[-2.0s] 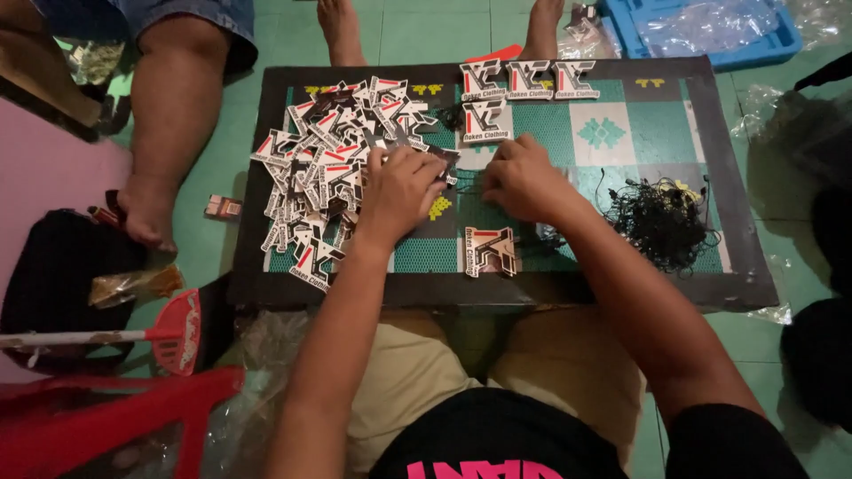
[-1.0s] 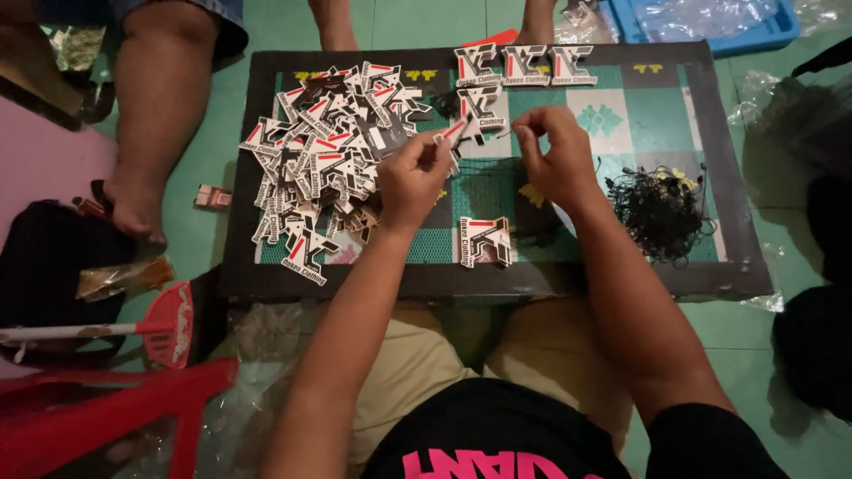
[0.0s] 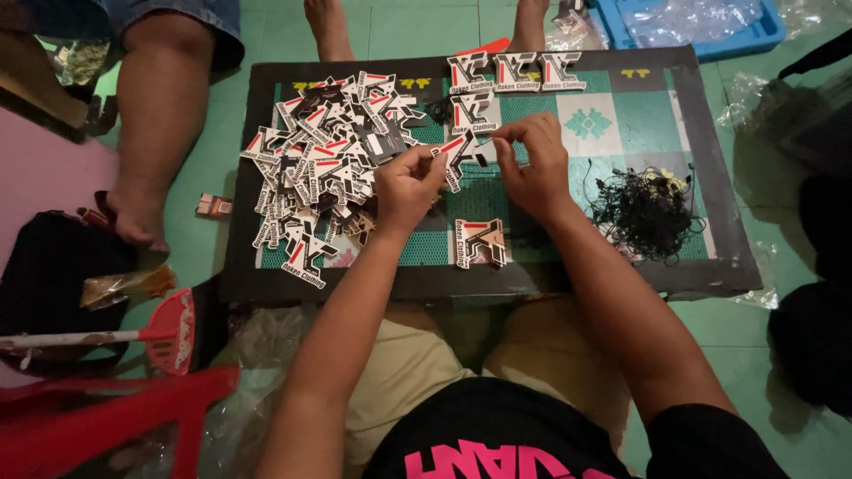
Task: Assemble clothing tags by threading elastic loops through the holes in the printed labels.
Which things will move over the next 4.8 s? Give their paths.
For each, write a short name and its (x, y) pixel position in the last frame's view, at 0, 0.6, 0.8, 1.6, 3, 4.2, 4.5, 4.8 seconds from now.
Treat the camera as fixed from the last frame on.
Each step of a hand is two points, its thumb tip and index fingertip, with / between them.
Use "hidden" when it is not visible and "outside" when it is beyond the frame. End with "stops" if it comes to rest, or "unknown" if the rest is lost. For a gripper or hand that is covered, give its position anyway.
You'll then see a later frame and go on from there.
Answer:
white, red and black logo clothing tag: (457, 156) (453, 159) (457, 163) (452, 164) (449, 214) (454, 230) (450, 259) (446, 264)
thin black elastic loop: (491, 138) (479, 151) (481, 157) (476, 164) (492, 224) (510, 246) (506, 277) (503, 282)
left hand: (444, 158)/(447, 152) (442, 160)/(448, 154) (442, 168)/(452, 161) (455, 171)/(460, 162) (452, 215)/(449, 202) (455, 226)/(453, 212) (454, 255)/(450, 242) (448, 260)/(445, 247)
right hand: (499, 136)/(495, 136) (476, 156)/(480, 151) (477, 160)/(486, 143) (477, 166)/(480, 162) (498, 228)/(502, 224) (519, 250)/(522, 248) (516, 286)/(518, 282) (511, 290)/(513, 286)

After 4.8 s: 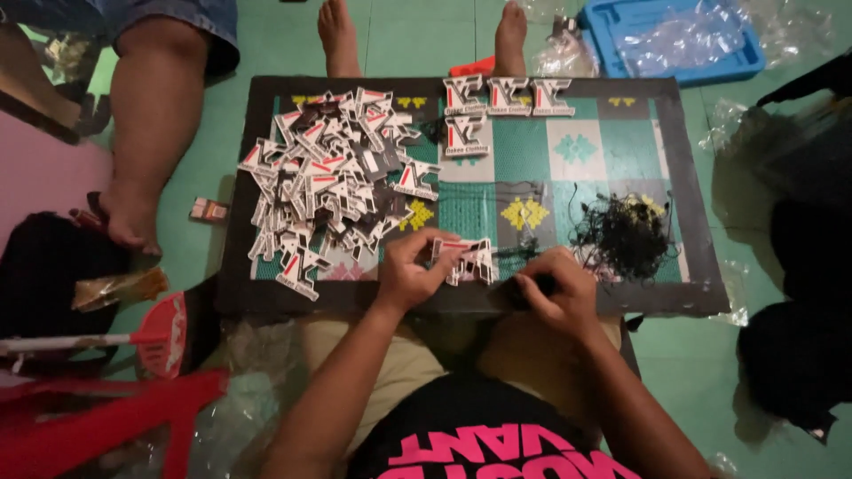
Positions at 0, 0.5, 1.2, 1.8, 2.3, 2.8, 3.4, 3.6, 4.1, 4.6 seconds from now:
white, red and black logo clothing tag: (455, 253) (458, 233) (459, 242) (462, 241) (465, 246) (467, 253) stops
thin black elastic loop: (510, 270) (512, 249) (512, 253) (511, 242) (513, 245) (513, 245) (512, 247) (512, 248) hidden hidden
left hand: (458, 249)/(455, 236) (457, 234)/(448, 211) (463, 241)/(451, 224) (468, 242)/(452, 222) (463, 245)/(457, 229) (468, 253)/(458, 237) (475, 263)/(463, 235) (476, 267)/(463, 236) (423, 205)/(402, 179) (430, 199)/(398, 173)
right hand: (518, 278)/(520, 275) (522, 256)/(525, 251) (527, 259)/(531, 258) (531, 237)/(535, 236) (526, 243)/(532, 243) (528, 244)/(532, 244) (530, 248)/(535, 245) (528, 249)/(533, 245) (493, 217)/(493, 206) (455, 191)/(463, 187)

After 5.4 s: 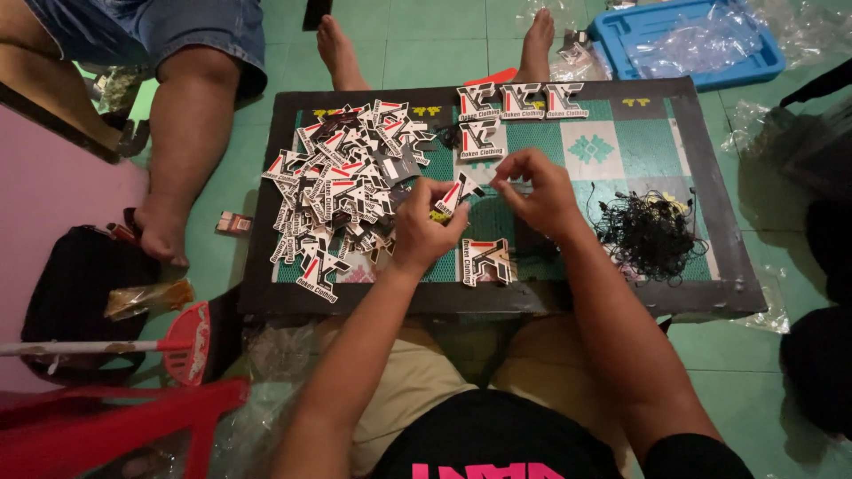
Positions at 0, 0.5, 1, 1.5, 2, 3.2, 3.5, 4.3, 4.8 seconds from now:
right hand: (496, 185)/(503, 171) (490, 195)/(497, 183) (489, 197)/(491, 186) (484, 199)/(483, 193) (501, 178)/(502, 179) (511, 173)/(507, 174) (503, 180)/(500, 161) (496, 176)/(492, 174) (485, 183)/(483, 184)

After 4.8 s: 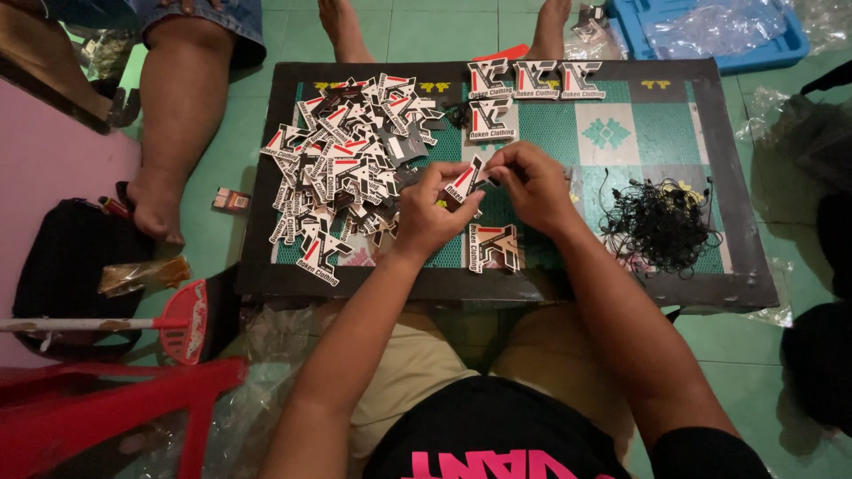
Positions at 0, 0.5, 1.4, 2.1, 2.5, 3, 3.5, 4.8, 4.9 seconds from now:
white, red and black logo clothing tag: (467, 181) (467, 182) (459, 179) (461, 184) (454, 178) (448, 172) (450, 172) (488, 241) (488, 244)
thin black elastic loop: (487, 174) (485, 175) (482, 178) (487, 177) (492, 171) (497, 168) (498, 170) (540, 232) (540, 236)
left hand: (478, 193)/(466, 167) (476, 195)/(466, 167) (468, 193)/(463, 174) (469, 193)/(467, 177) (462, 187)/(460, 169) (455, 182)/(449, 162) (456, 183)/(448, 160) (491, 254)/(493, 221) (492, 258)/(493, 224)
right hand: (494, 165)/(492, 166) (494, 168)/(490, 169) (484, 177)/(488, 168) (488, 175)/(490, 173) (496, 178)/(500, 175) (515, 167)/(519, 162) (520, 169)/(529, 162) (562, 228)/(572, 220) (564, 236)/(572, 229)

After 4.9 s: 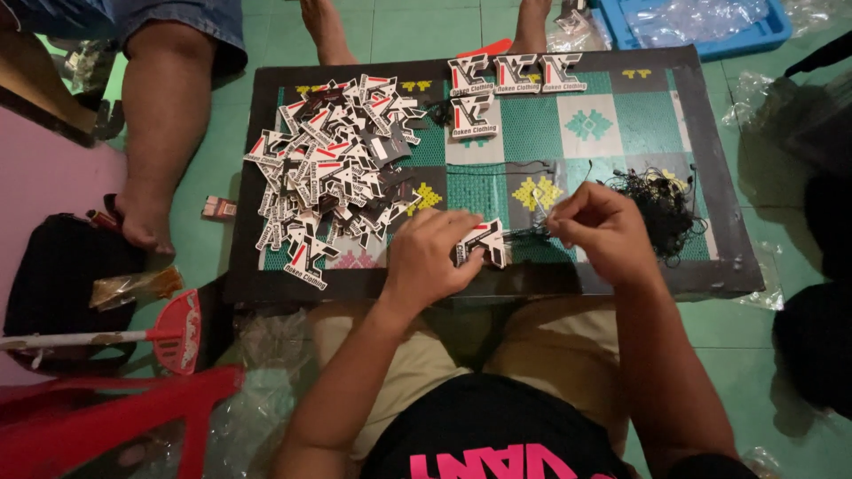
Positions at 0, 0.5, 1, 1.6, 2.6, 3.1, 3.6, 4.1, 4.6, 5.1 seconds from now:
white, red and black logo clothing tag: hidden hidden hidden hidden hidden (330, 187) (409, 184) (438, 159) (435, 159) (442, 168)
thin black elastic loop: (499, 162) (499, 162) (499, 162) (499, 162) (463, 168) (460, 167) (462, 168) (469, 169) (482, 143) (473, 158)
left hand: (481, 255)/(481, 221) (478, 255)/(481, 225) (486, 257)/(479, 219) (476, 245)/(461, 208) (348, 207)/(309, 170) (339, 202)/(327, 176) (402, 179)/(400, 168) (433, 157)/(435, 142) (440, 164)/(430, 156) (452, 171)/(442, 162)
right hand: (553, 230)/(560, 222) (545, 235)/(547, 227) (549, 237)/(550, 228) (555, 216)/(564, 206) (477, 181)/(475, 170) (473, 173)/(475, 170) (473, 171)/(484, 173) (468, 177)/(477, 174) (486, 155)/(487, 134) (482, 160)/(479, 154)

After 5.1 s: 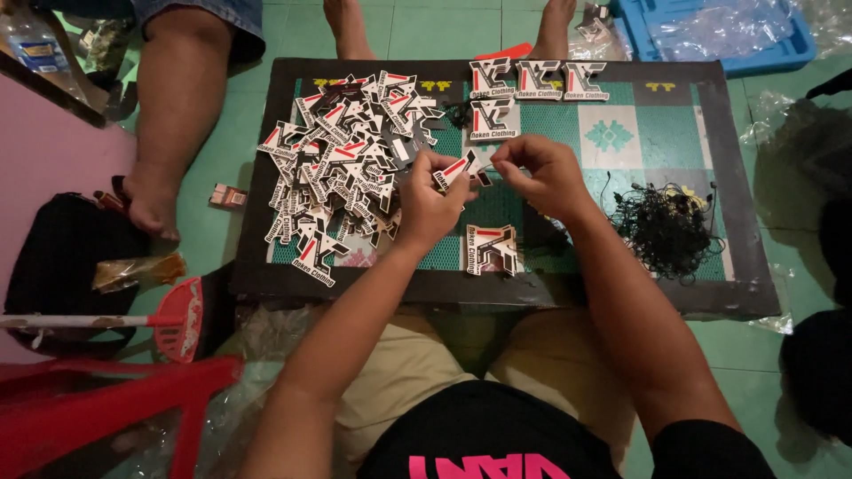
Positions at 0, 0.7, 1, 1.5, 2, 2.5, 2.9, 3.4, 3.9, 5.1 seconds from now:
thin black elastic loop: (490, 162) (482, 175) (481, 174) (484, 174) (488, 173) (488, 183) (491, 173) (493, 168) (495, 168) (507, 160)
left hand: (468, 174)/(458, 164) (470, 176)/(456, 166) (469, 177)/(458, 166) (464, 182)/(459, 171) (466, 186)/(463, 178) (461, 180)/(459, 170) (454, 174)/(451, 166) (447, 170)/(442, 160) (452, 175)/(448, 160) (469, 187)/(459, 154)
right hand: (499, 165)/(496, 158) (490, 180)/(489, 171) (492, 179)/(490, 171) (489, 182)/(489, 165) (492, 172)/(490, 161) (490, 188)/(491, 184) (503, 185)/(503, 179) (513, 173)/(510, 167) (517, 171)/(516, 165) (529, 158)/(527, 142)

